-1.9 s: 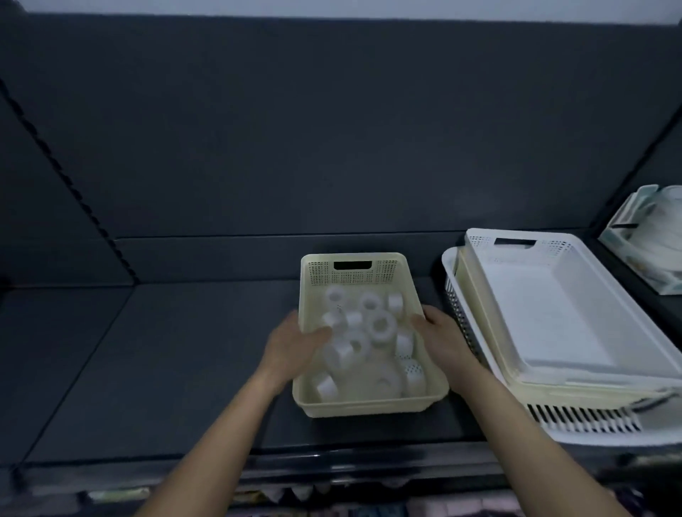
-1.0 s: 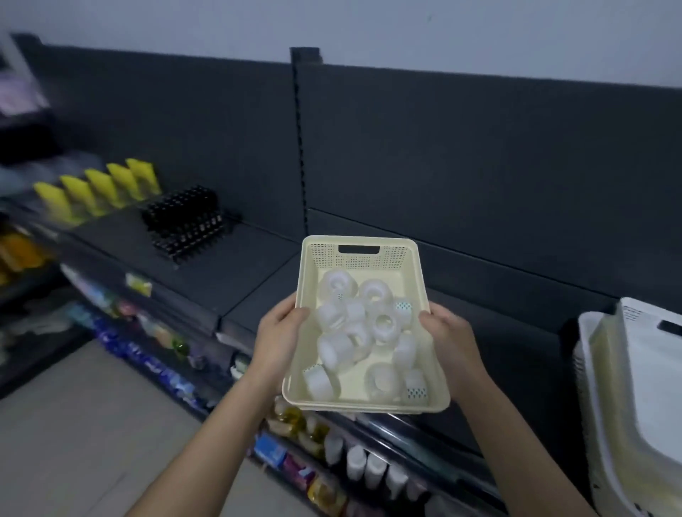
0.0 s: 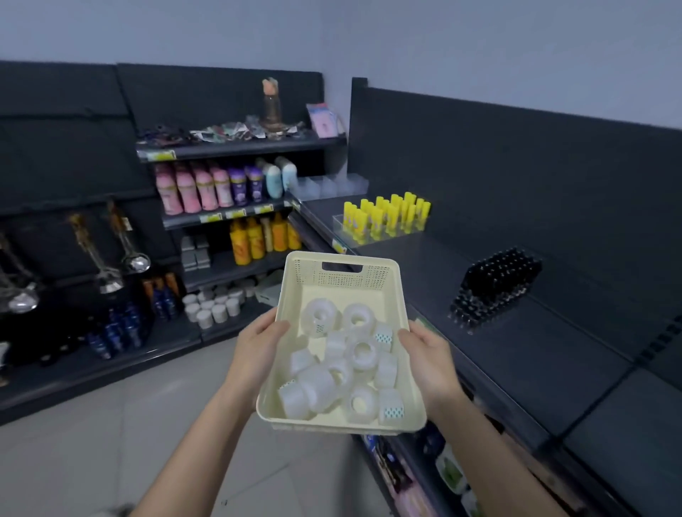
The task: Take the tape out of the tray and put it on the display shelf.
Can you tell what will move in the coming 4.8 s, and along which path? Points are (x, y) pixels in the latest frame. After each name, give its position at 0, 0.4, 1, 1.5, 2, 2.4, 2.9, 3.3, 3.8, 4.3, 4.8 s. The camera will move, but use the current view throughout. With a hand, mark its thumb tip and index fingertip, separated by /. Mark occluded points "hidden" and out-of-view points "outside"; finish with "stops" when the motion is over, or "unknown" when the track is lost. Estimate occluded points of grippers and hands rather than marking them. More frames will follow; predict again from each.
cream plastic basket tray: (342, 341) (282, 255) (279, 193) (307, 176) (339, 182) (347, 195) stops
pair of clear tape rolls: hidden hidden hidden hidden hidden hidden hidden (359, 195) (352, 169) (344, 161) (347, 164)
left hand: (290, 325)/(308, 307) (245, 244)/(255, 230) (255, 185)/(262, 178) (294, 167)/(301, 161) (332, 173)/(337, 174) (341, 186)/(341, 186) (350, 193)/(362, 191) (354, 198)/(360, 191) (348, 174)/(354, 167) (342, 164)/(346, 162) (345, 168)/(349, 162)
right hand: (391, 340)/(381, 340) (318, 257)/(309, 253) (306, 195)/(298, 190) (330, 184)/(326, 186) (359, 192)/(354, 188) (366, 201)/(364, 200) (366, 194)/(376, 193) (365, 194)/(374, 192) (362, 197)/(369, 201) (362, 202)/(371, 204) (356, 168)/(367, 163)

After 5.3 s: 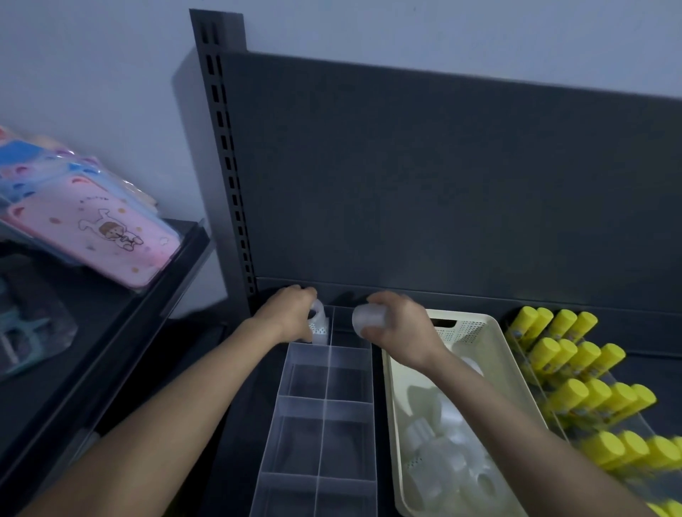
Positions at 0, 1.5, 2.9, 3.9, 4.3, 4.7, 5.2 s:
pair of clear tape rolls: (317, 322) (313, 326) stops
pair of clear tape rolls: (370, 319) (366, 315) (340, 334) (345, 331) stops
pair of clear tape rolls: hidden hidden hidden (448, 346) (515, 333) (547, 340) (475, 371)
left hand: (308, 336)/(309, 313) (313, 334)/(301, 298) (294, 335)/(287, 319) (428, 383)/(426, 358) (477, 443)/(474, 407) (476, 434)/(471, 411) (452, 359)/(447, 328)
right hand: (365, 326)/(368, 295) (354, 316)/(365, 305) (349, 328)/(342, 296) (451, 349)/(449, 337) (511, 337)/(513, 338) (536, 342)/(546, 346) (458, 378)/(475, 337)

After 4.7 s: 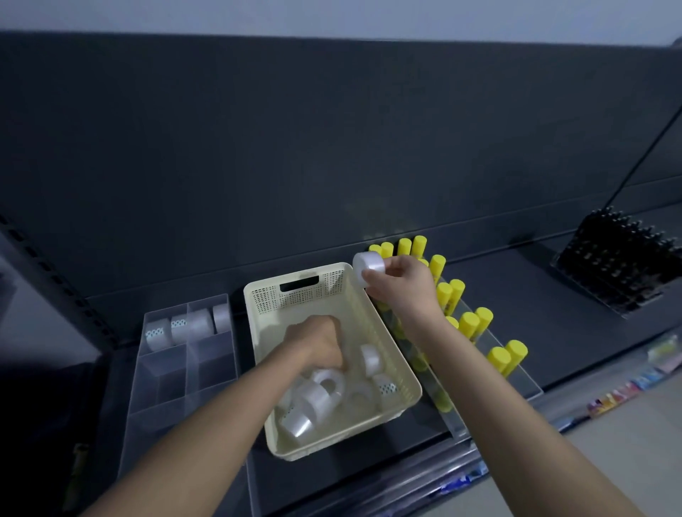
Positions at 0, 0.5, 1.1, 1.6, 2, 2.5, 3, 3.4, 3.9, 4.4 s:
pair of clear tape rolls: hidden (285, 295) (224, 304) (197, 314) (163, 322) (133, 335) (96, 357) (117, 359) (137, 361) (161, 377)
pair of clear tape rolls: (368, 267) (327, 314) (282, 311) (270, 315) (269, 322) (205, 300) (193, 357) (194, 367) (201, 364) (201, 364)
left hand: (346, 366)/(338, 349) (296, 310)/(290, 285) (245, 322)/(238, 291) (222, 323)/(208, 304) (192, 322)/(176, 310) (160, 332)/(149, 323) (132, 362)/(121, 341) (147, 365)/(133, 342) (159, 374)/(153, 341) (172, 386)/(172, 342)
right hand: (364, 271)/(374, 272) (316, 325)/(329, 285) (288, 325)/(288, 301) (273, 324)/(273, 304) (272, 331)/(274, 311) (215, 310)/(217, 286) (207, 363)/(210, 344) (218, 359)/(211, 346) (234, 316)/(223, 309) (250, 331)/(228, 305)

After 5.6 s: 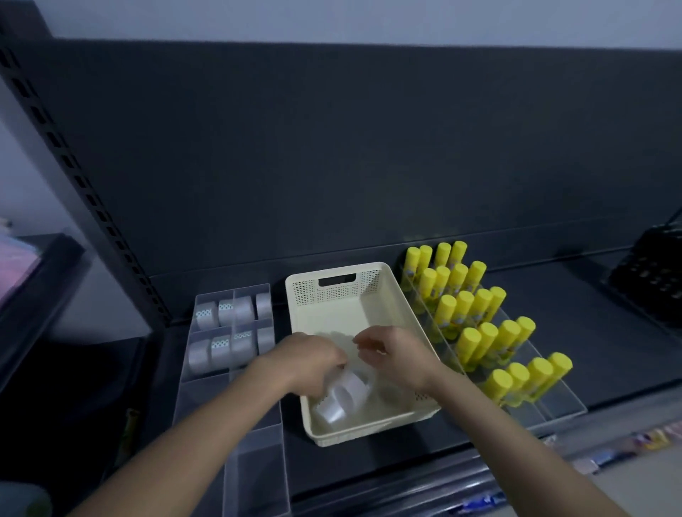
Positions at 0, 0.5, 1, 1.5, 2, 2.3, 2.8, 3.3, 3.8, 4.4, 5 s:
pair of clear tape rolls: hidden (321, 338) (307, 329) (315, 337) (322, 331) (293, 332) (269, 349) (225, 358) (221, 386) (223, 396) (222, 396)
pair of clear tape rolls: hidden hidden (362, 329) (359, 320) (360, 305) (338, 345) (312, 340) (280, 333) (252, 354) (239, 366) (239, 396)
left hand: (317, 382)/(330, 374) (333, 352)/(328, 330) (323, 347)/(317, 315) (329, 355)/(323, 319) (337, 349)/(333, 308) (315, 348)/(302, 313) (301, 371)/(280, 335) (245, 386)/(221, 353) (227, 418)/(221, 371) (222, 417)/(210, 373) (221, 413)/(208, 381)
right hand: (362, 349)/(353, 340) (362, 398)/(339, 361) (349, 354)/(351, 319) (341, 338)/(352, 317) (339, 324)/(350, 308) (323, 373)/(329, 340) (318, 393)/(329, 368) (270, 345)/(279, 321) (238, 354)/(257, 337) (230, 377)/(246, 346) (254, 405)/(253, 385)

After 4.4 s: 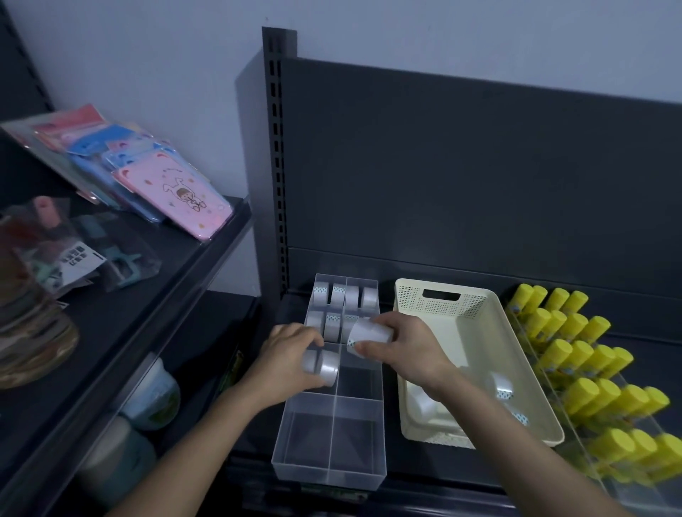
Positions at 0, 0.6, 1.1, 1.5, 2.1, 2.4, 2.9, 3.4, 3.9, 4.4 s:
pair of clear tape rolls: (369, 336) (358, 362) (353, 373) (359, 371) stops
clear tape roll: (423, 403) (423, 403) (423, 403) (423, 403) (431, 409) (440, 376) (447, 352) (399, 347) (380, 358) (393, 351)
clear tape roll: (475, 419) (475, 419) (475, 419) (475, 419) (475, 391) (475, 375) (475, 347) (416, 347) (398, 358) (409, 351)
pair of clear tape rolls: hidden hidden hidden hidden hidden hidden (522, 400) (517, 407) (513, 412) (466, 372)
left hand: (328, 379)/(325, 339) (327, 376)/(321, 345) (325, 351)/(326, 339) (361, 353)/(363, 342) (427, 400)/(423, 392) (435, 382)/(451, 354) (457, 372)/(454, 334) (423, 369)/(417, 315) (407, 383)/(400, 334) (422, 374)/(415, 335)
right hand: (353, 344)/(365, 324) (359, 377)/(364, 360) (359, 380)/(352, 344) (418, 333)/(411, 317) (468, 415)/(460, 378) (474, 413)/(466, 395) (479, 359)/(475, 333) (420, 357)/(422, 329) (483, 394)/(493, 372) (459, 381)/(456, 364)

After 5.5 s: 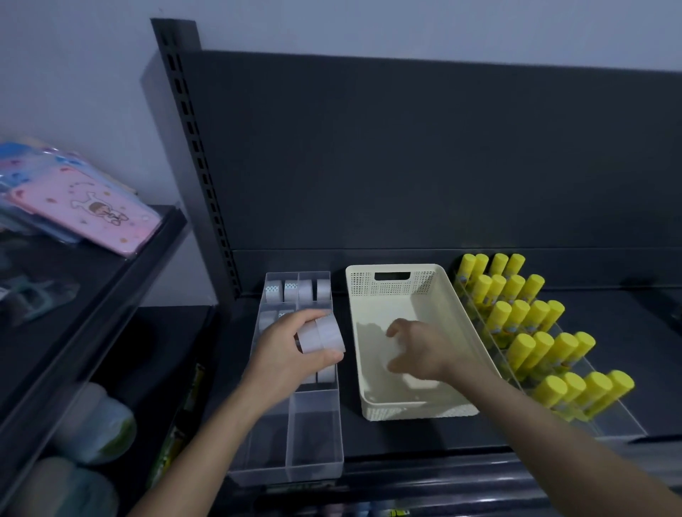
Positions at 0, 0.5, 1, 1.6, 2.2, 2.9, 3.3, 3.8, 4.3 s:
clear tape roll: (310, 337) (257, 376) (251, 421) (245, 430) (247, 430) (246, 425) (248, 434) stops
clear tape roll: (329, 334) (277, 375) (272, 423) (267, 434) (270, 429) stops
pair of clear tape rolls: (399, 346) (333, 349) (306, 403) (313, 401) (300, 426) stops
left hand: (340, 352)/(328, 311) (292, 395)/(284, 352) (277, 449)/(277, 385) (267, 440)/(268, 389) (269, 441)/(262, 380) (266, 433)/(264, 377) (291, 396)/(284, 356) (393, 356)/(382, 330) (380, 347)/(376, 332)
right hand: (390, 361)/(388, 330) (319, 361)/(327, 335) (288, 418)/(297, 368) (306, 414)/(315, 394) (299, 442)/(290, 385) (307, 430)/(294, 383) (336, 362)/(329, 331) (463, 355)/(466, 326) (473, 349)/(467, 342)

